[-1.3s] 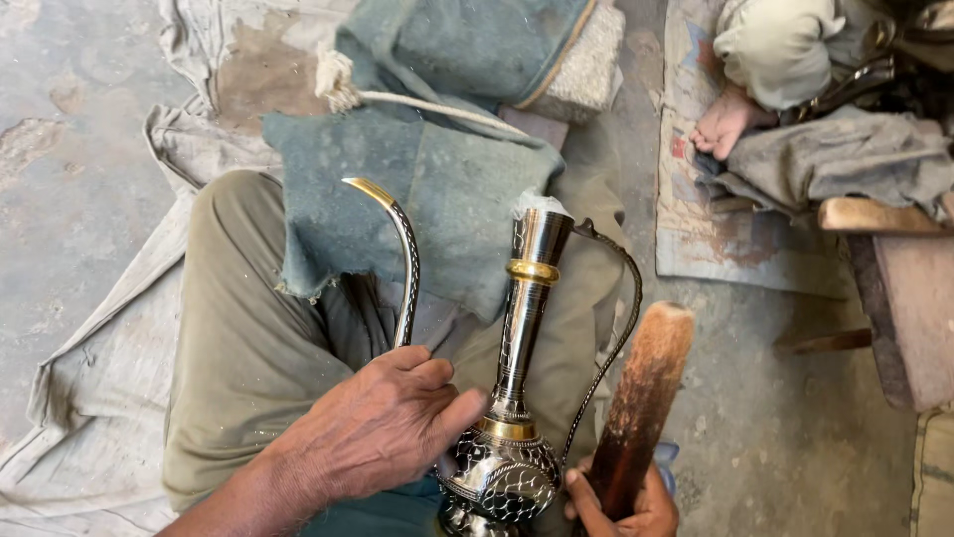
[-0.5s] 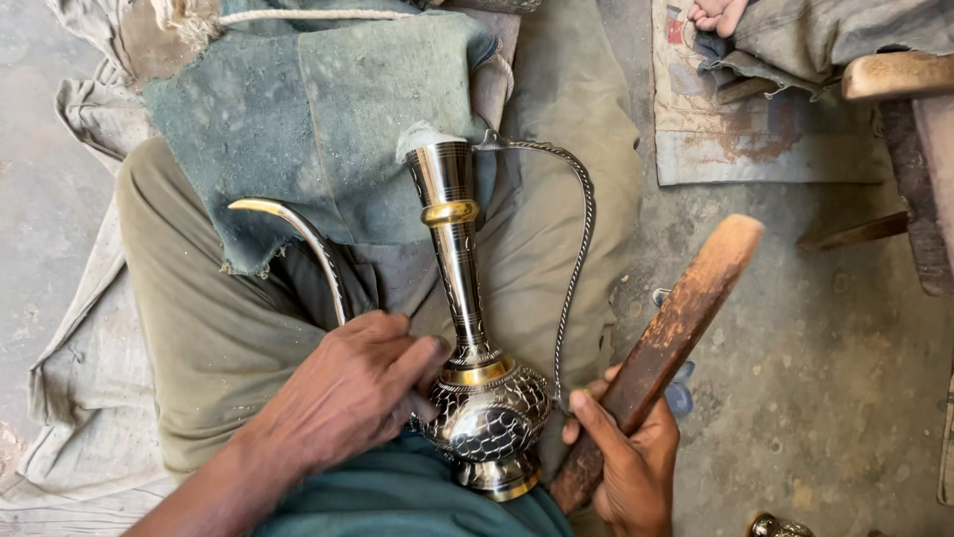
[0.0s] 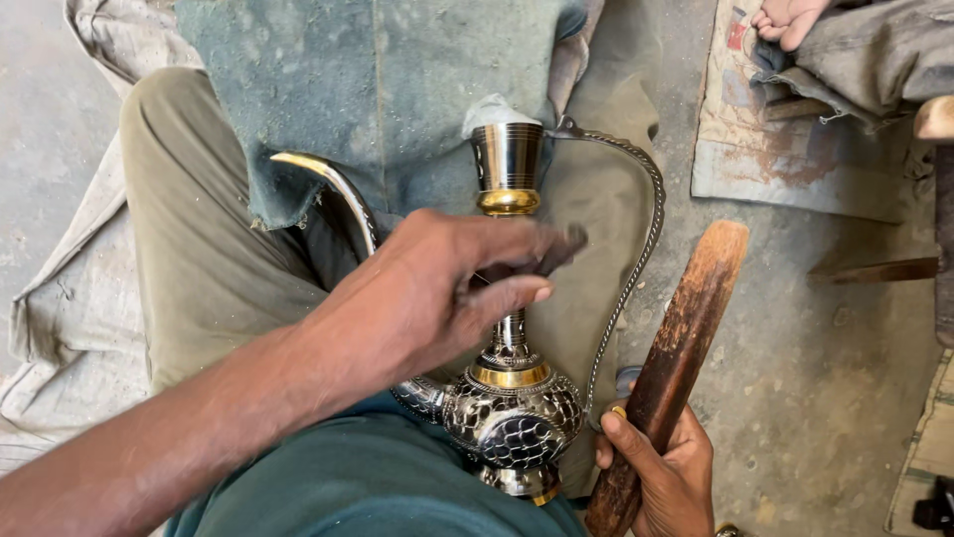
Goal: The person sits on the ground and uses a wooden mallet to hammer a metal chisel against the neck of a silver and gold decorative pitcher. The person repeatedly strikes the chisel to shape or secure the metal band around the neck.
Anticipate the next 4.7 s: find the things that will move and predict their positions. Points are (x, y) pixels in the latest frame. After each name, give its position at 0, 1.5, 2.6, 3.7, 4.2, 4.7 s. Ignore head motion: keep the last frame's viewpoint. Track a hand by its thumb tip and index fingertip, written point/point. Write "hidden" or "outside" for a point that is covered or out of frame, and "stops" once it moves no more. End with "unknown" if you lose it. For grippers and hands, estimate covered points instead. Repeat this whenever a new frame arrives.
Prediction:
wooden mallet stick: (671, 373) (768, 314) (765, 356) (734, 411) (787, 399) (813, 378)
dark metal chisel: (544, 257) (611, 277) (610, 305) (576, 362) (572, 287) (621, 288)
left hand: (549, 298)/(570, 247) (570, 308)/(635, 262) (577, 303)/(624, 282) (489, 349)/(575, 346) (559, 312)/(603, 254) (580, 293)/(628, 273)
right hand: (612, 416)/(628, 387) (663, 377)/(698, 344) (672, 428)/(700, 401) (744, 459)/(763, 449) (661, 434)/(697, 416) (662, 424)/(699, 405)

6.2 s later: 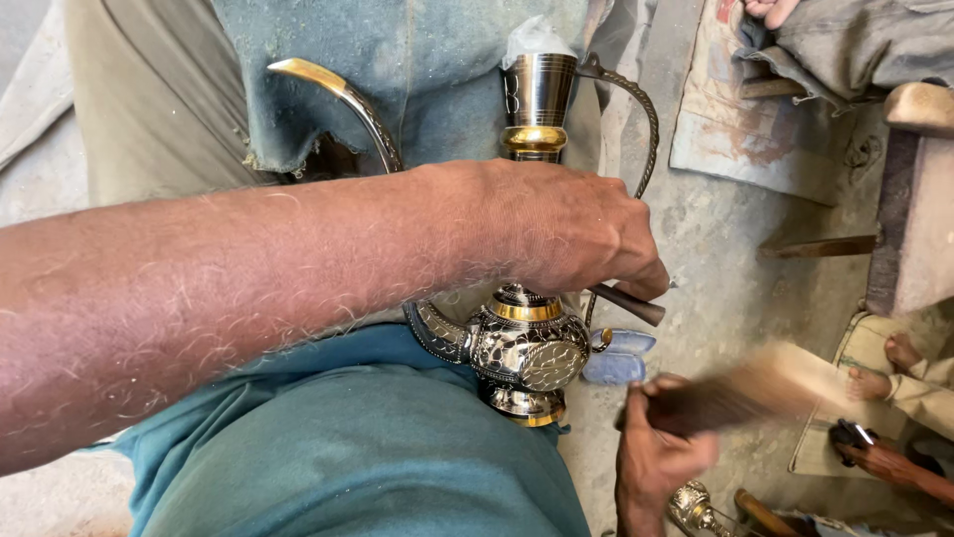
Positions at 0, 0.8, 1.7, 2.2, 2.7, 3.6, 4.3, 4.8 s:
wooden mallet stick: (733, 392) (812, 367) (895, 223) outside (819, 115) outside (822, 369) (806, 391)
dark metal chisel: (620, 300) (575, 212) (559, 212) (554, 222) (538, 211) (539, 191) (621, 279) (617, 292)
left hand: (627, 275)/(664, 293) (553, 249)/(575, 201) (547, 252)/(557, 190) (541, 252)/(554, 204) (540, 248)/(529, 192) (547, 228)/(538, 180) (581, 290)/(640, 263) (584, 283)/(636, 279)
right hand: (637, 384)/(665, 381) (664, 375)/(714, 360) (875, 337)/(897, 287) (855, 343)/(862, 293) (888, 271)/(904, 237) (898, 224)/(941, 191) (717, 428)/(755, 401) (714, 436)/(744, 436)

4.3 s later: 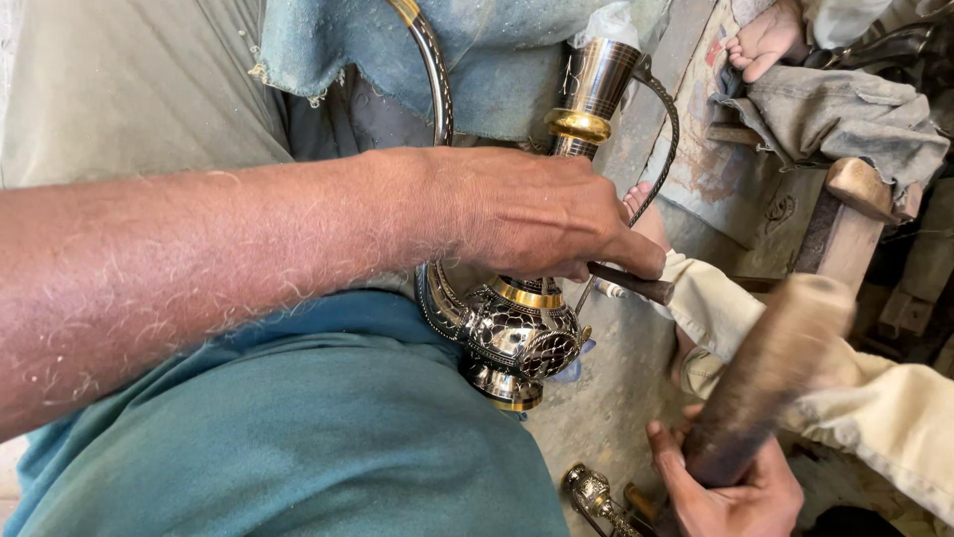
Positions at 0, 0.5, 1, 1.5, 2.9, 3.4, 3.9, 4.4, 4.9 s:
wooden mallet stick: (757, 388) (738, 405) (714, 502) (781, 412) (797, 438) (821, 393) (791, 347) (859, 421) (873, 379)
dark metal chisel: (623, 280) (619, 292) (601, 332) (615, 249) (610, 294) (605, 205) (621, 239) (623, 255) (613, 235)
left hand: (583, 285)/(644, 269) (589, 279)/(638, 283) (577, 307)/(602, 316) (605, 275)/(687, 239) (579, 274)/(628, 294) (590, 234)/(624, 176) (585, 253)/(638, 239) (588, 266)/(640, 245) (576, 256)/(631, 220)
right hand: (659, 430)/(696, 409) (653, 436)/(679, 439) (652, 405)/(686, 413) (658, 419)/(699, 403) (736, 423)/(747, 417) (666, 391)/(718, 383) (714, 392)/(740, 376) (739, 395)/(769, 380) (801, 364)/(823, 334)

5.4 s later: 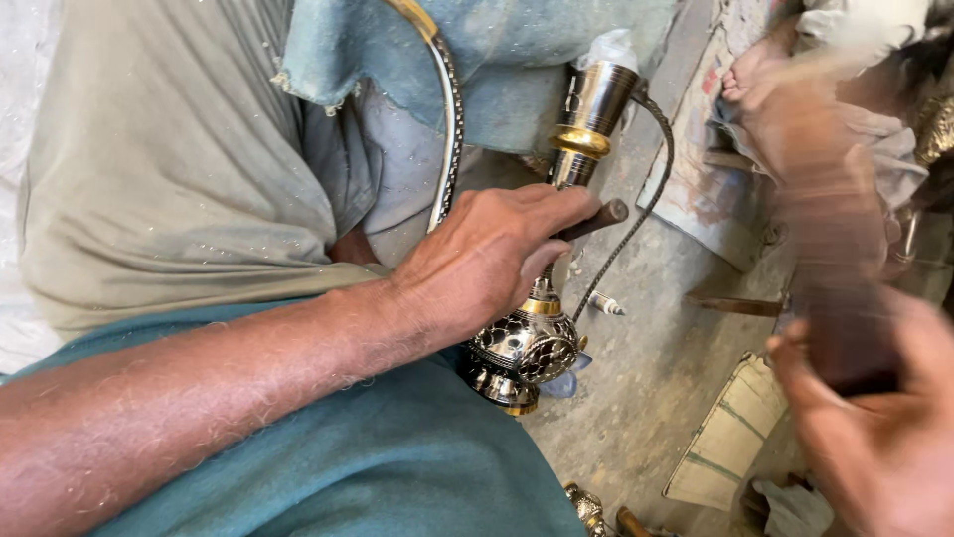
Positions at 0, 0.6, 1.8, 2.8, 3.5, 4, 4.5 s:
wooden mallet stick: (832, 231) (860, 184) (645, 265) hidden hidden hidden hidden
dark metal chisel: (587, 222) (563, 211) (444, 137) (476, 56) (477, 60) (469, 42) (518, 108)
silver and gold pitcher: (543, 280) (543, 280) (543, 241) (554, 169) (577, 127) (606, 95) (530, 210)
left hand: (567, 252)/(595, 203) (555, 249)/(564, 190) (490, 170)/(475, 146) (507, 92)/(499, 66) (508, 95)/(490, 67) (529, 69)/(504, 41) (486, 99)/(485, 81)
right hand: (789, 354)/(826, 303) (817, 312)/(868, 262) (593, 311)/(604, 266) (809, 20)/outside outside unknown

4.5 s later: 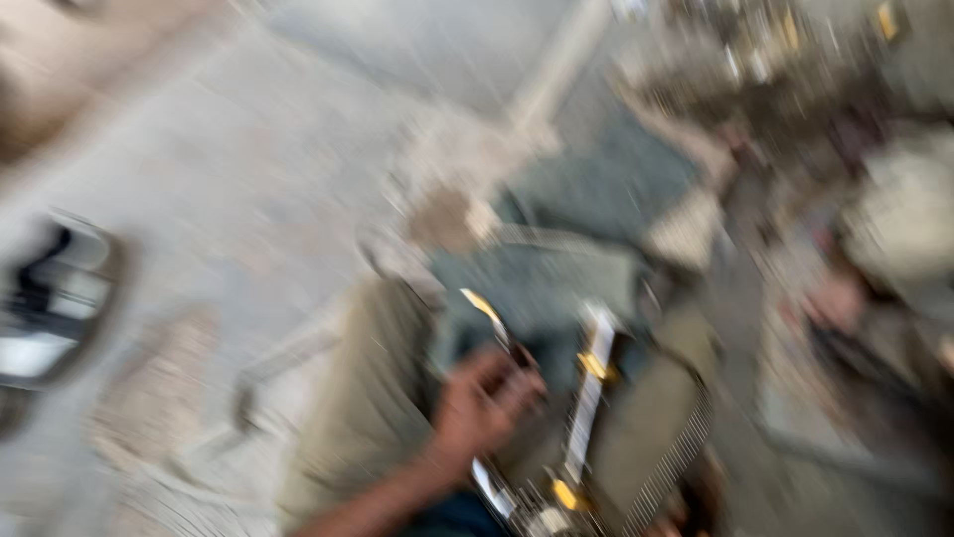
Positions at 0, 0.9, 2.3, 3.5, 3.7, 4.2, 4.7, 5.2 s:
wooden mallet stick: hidden (806, 512) outside (831, 494) (795, 476) (759, 350) outside (877, 520)
dark metal chisel: (552, 378) (621, 437) (670, 499) (633, 453) (614, 433) (586, 434) (606, 436) (616, 442)
silver and gold pitcher: (578, 445) (582, 481) stops
left hand: (539, 375)/(538, 365) (612, 467)/(624, 429) (635, 471)/(673, 488) (611, 474)/(643, 434) (602, 463)/(616, 413) (588, 468)/(579, 420) (601, 469)/(609, 412) (605, 472)/(620, 416)

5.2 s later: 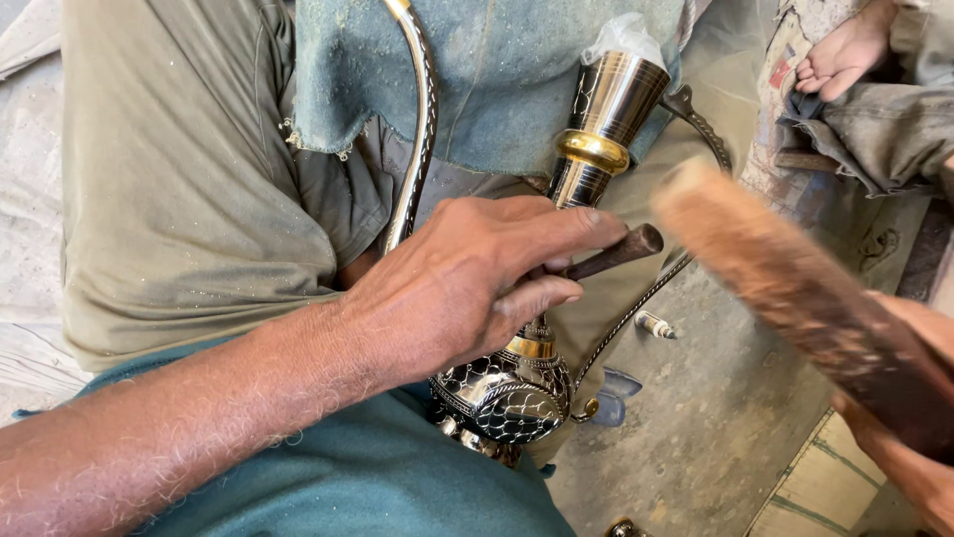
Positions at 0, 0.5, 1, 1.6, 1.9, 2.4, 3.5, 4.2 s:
wooden mallet stick: (812, 313) (946, 282) outside (834, 192) (856, 292) (867, 185) (774, 372) (792, 202)
dark metal chisel: (604, 258) (601, 245) (582, 235) (562, 174) (678, 134) (692, 149) (696, 170) (700, 174)
left hand: (575, 298)/(620, 220) (571, 290)/(628, 211) (560, 288)/(588, 213) (570, 234)/(580, 151) (639, 183)/(695, 103) (647, 190)/(706, 123) (660, 187)/(741, 142) (631, 183)/(723, 132)
right hand: (828, 389)/(841, 328) (846, 416)/(867, 411) (905, 381)/(911, 334) (807, 330)/(857, 252) (754, 353)/(787, 279) (767, 293)/(814, 256) (664, 356)/(721, 339) (774, 305)/(806, 246)

